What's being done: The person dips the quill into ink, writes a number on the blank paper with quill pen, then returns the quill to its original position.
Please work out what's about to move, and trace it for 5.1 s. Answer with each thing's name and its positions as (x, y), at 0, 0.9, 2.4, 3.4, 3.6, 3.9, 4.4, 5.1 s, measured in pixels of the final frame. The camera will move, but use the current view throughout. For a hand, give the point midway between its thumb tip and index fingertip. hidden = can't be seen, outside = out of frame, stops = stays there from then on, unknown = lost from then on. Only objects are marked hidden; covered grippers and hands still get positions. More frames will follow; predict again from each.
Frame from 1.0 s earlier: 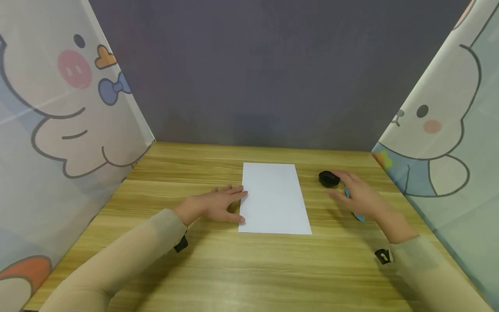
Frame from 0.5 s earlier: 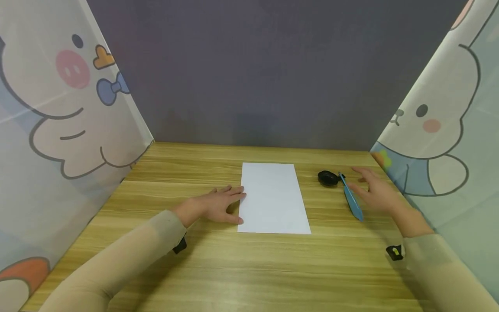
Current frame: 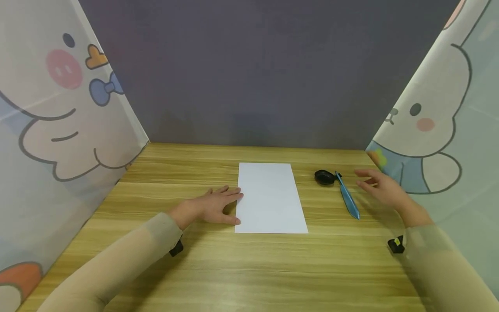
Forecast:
blue feather quill pen: (348, 197) (348, 197) (345, 189) (360, 154) (357, 154) (356, 155) (351, 156) (348, 154)
right hand: (361, 179) (349, 186) (350, 183) (348, 165) (347, 165) (344, 166) (338, 167) (337, 166)

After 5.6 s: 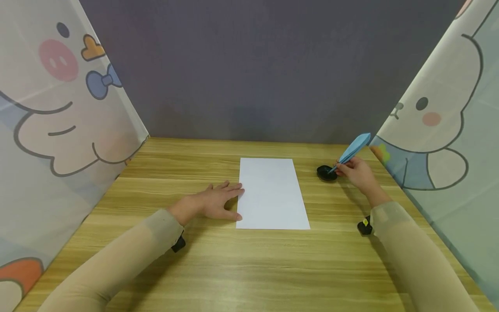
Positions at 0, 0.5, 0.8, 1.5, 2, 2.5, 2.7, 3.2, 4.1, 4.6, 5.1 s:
blue feather quill pen: (352, 150) (353, 150) (354, 150) (341, 141) (316, 140) (299, 138) (296, 137) (290, 137) stops
right hand: (342, 163) (341, 162) (344, 162) (327, 154) (304, 153) (287, 152) (285, 150) (280, 150) stops

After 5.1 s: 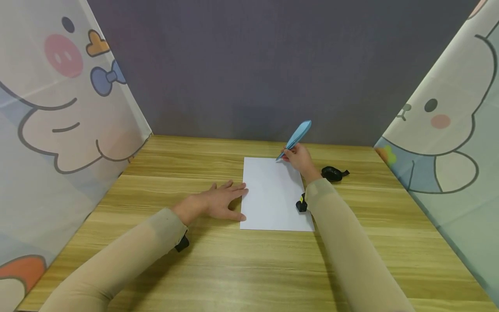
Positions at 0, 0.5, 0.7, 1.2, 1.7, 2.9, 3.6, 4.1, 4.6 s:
blue feather quill pen: (296, 139) (296, 139) (296, 139) (295, 139) (295, 139) (286, 141) (282, 142) (278, 143) (273, 145)
right hand: (285, 148) (286, 149) (286, 149) (286, 150) (286, 150) (278, 152) (273, 155) (269, 157) (264, 159)

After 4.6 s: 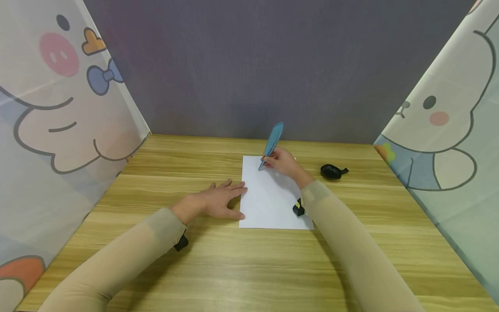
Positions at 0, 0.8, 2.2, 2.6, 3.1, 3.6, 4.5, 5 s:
blue feather quill pen: (272, 144) (265, 149) (259, 158) (258, 162) (260, 166) (261, 170) (269, 177) (273, 180)
right hand: (263, 158) (256, 163) (251, 175) (251, 180) (252, 185) (254, 189) (262, 197) (267, 200)

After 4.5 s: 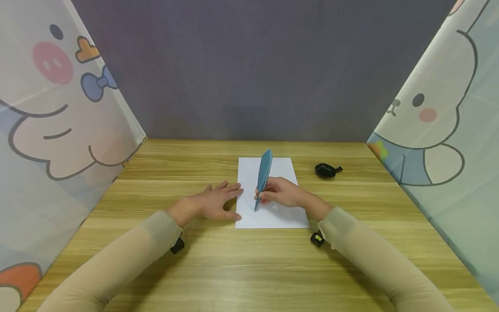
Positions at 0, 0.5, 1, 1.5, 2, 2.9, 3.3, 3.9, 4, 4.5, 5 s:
blue feather quill pen: (264, 177) (268, 179) (272, 180) (279, 182) (286, 181) (296, 177) (299, 174) (303, 169) (303, 169) (306, 164) (306, 159)
right hand: (257, 197) (263, 200) (267, 202) (275, 202) (283, 201) (293, 197) (296, 194) (300, 188) (300, 187) (302, 181) (301, 176)

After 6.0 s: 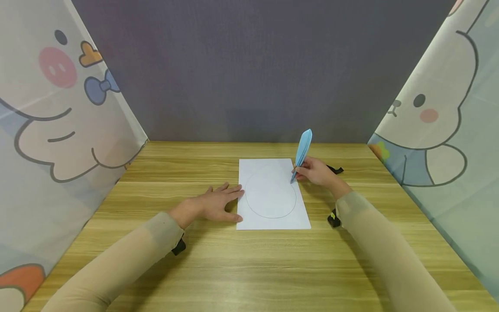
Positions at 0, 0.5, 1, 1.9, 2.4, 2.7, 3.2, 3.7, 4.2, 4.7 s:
blue feather quill pen: (302, 153) (298, 151) (293, 150) (285, 149) (279, 148) (276, 148) (272, 149) (268, 150) (263, 151) (260, 152)
right hand: (297, 169) (293, 166) (288, 164) (279, 163) (274, 162) (270, 162) (267, 163) (262, 164) (257, 165) (254, 167)

